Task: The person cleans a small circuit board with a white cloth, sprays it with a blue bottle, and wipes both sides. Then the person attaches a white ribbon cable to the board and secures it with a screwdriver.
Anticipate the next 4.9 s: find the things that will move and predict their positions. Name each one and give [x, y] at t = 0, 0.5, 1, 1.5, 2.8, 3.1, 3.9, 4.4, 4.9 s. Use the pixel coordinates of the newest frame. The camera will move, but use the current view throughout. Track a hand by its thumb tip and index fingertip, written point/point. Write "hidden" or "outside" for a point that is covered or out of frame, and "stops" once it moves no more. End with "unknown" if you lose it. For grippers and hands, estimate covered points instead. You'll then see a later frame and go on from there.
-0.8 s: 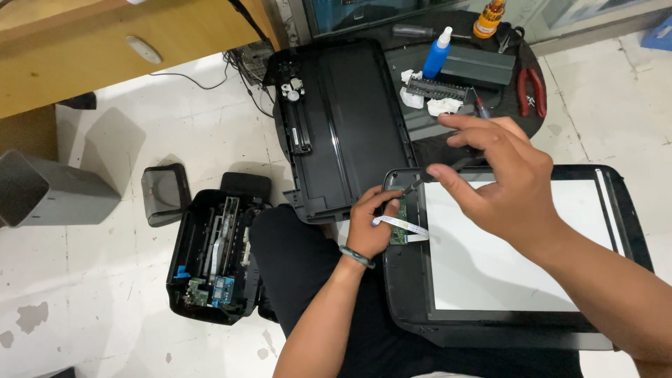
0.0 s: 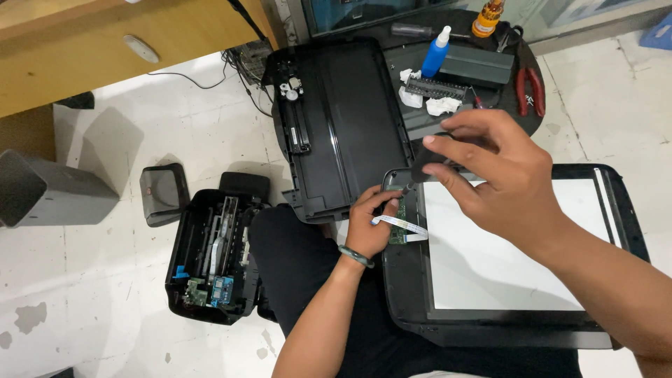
black-handled screwdriver: [428, 160] [430, 164] [447, 168] [435, 169] [438, 172] [439, 169] [433, 172] [429, 176] [428, 178]
right hand: [427, 165]/[428, 141] [439, 156]/[445, 148] [439, 153]/[452, 139] [436, 182]/[432, 148] [419, 174]/[417, 150] [421, 189]/[459, 160] [441, 186]/[430, 153] [420, 189]/[417, 160] [403, 187]/[455, 172]

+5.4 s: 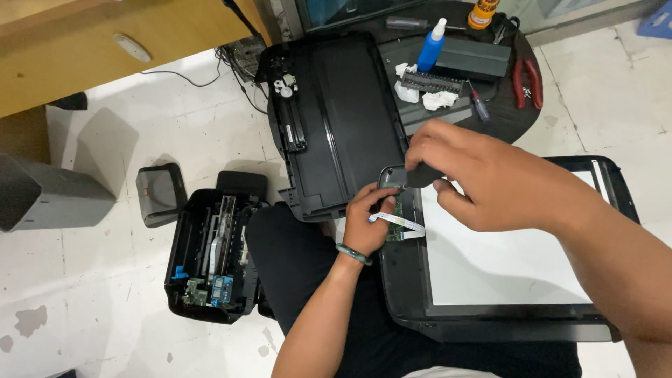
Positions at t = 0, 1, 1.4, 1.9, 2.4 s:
right hand: [443, 184]/[413, 167] [445, 199]/[417, 182] [415, 181]/[433, 146] [401, 173]/[425, 149] [401, 203]/[417, 175]

